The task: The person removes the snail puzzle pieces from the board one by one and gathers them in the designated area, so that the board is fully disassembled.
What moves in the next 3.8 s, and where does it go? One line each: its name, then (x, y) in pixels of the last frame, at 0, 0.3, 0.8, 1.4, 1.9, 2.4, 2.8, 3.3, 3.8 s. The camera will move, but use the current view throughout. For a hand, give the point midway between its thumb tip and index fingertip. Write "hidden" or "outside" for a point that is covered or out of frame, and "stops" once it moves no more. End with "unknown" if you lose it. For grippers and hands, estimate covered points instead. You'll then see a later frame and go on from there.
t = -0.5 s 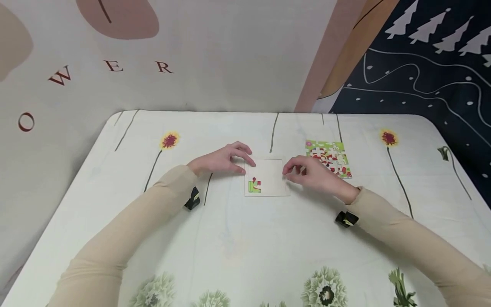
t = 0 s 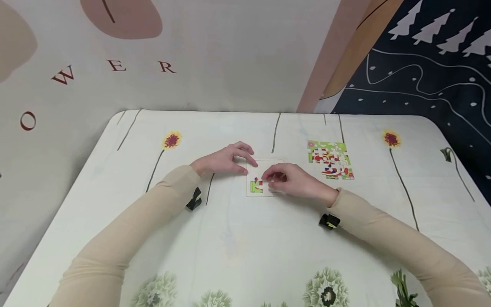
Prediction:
green and red corner puzzle piece: (256, 187) (256, 187) (256, 187) (256, 186) (259, 188) (272, 185) (288, 181) (304, 173) hidden
right hand: (260, 183) (256, 182) (253, 183) (252, 183) (255, 180) (268, 176) (284, 174) (302, 167) unknown

